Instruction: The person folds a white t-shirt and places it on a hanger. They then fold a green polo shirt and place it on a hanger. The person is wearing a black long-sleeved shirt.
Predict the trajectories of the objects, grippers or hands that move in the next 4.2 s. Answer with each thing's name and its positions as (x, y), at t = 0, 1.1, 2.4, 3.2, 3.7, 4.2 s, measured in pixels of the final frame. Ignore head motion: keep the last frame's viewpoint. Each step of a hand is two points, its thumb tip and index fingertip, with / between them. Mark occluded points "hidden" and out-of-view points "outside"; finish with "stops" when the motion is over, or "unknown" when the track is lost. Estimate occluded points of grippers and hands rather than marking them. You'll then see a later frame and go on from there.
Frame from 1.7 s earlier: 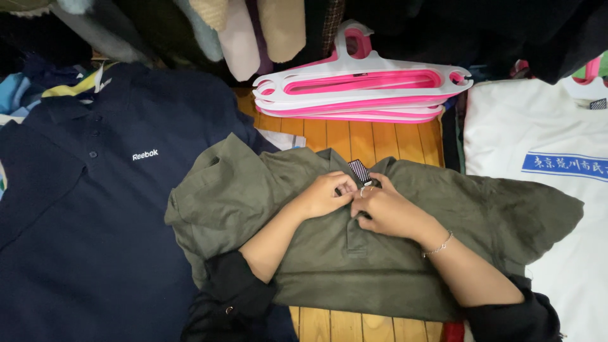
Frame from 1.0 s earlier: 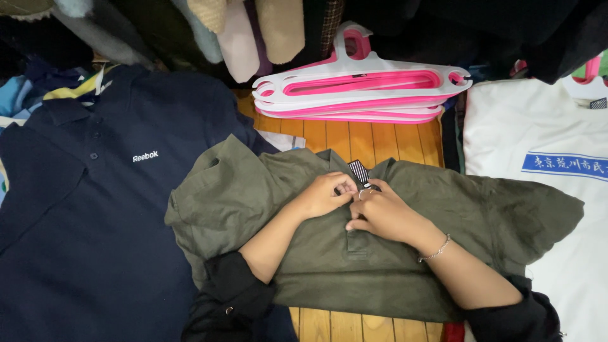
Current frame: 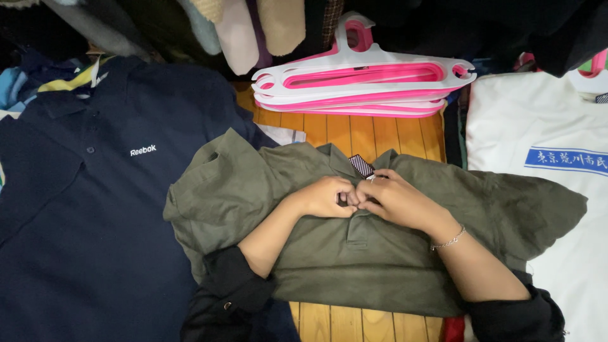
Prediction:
left hand: (354, 211)/(351, 204) (350, 201)/(352, 197) (348, 193)/(351, 196) (347, 203)/(350, 199) (350, 200)/(352, 198) (352, 183)/(356, 177)

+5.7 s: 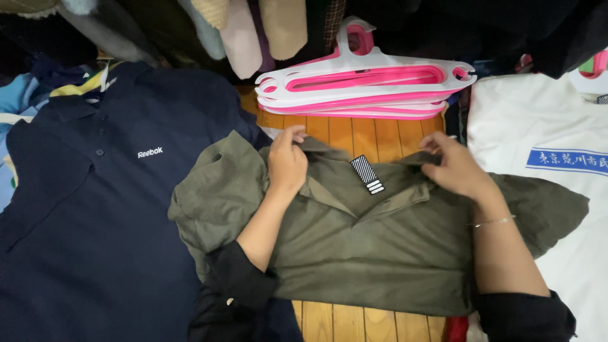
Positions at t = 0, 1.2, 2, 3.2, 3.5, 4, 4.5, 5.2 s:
left hand: (291, 147)/(303, 129) (308, 146)/(306, 142) (254, 110)/(241, 112) (254, 90)/(257, 94) (249, 85)/(252, 90) stops
right hand: (423, 166)/(421, 147) (422, 138)/(432, 108) (465, 78)/(486, 73) (468, 65)/(442, 72) (458, 66)/(441, 82) (462, 65)/(441, 76) (461, 65)/(444, 70) (460, 69)/(446, 67)

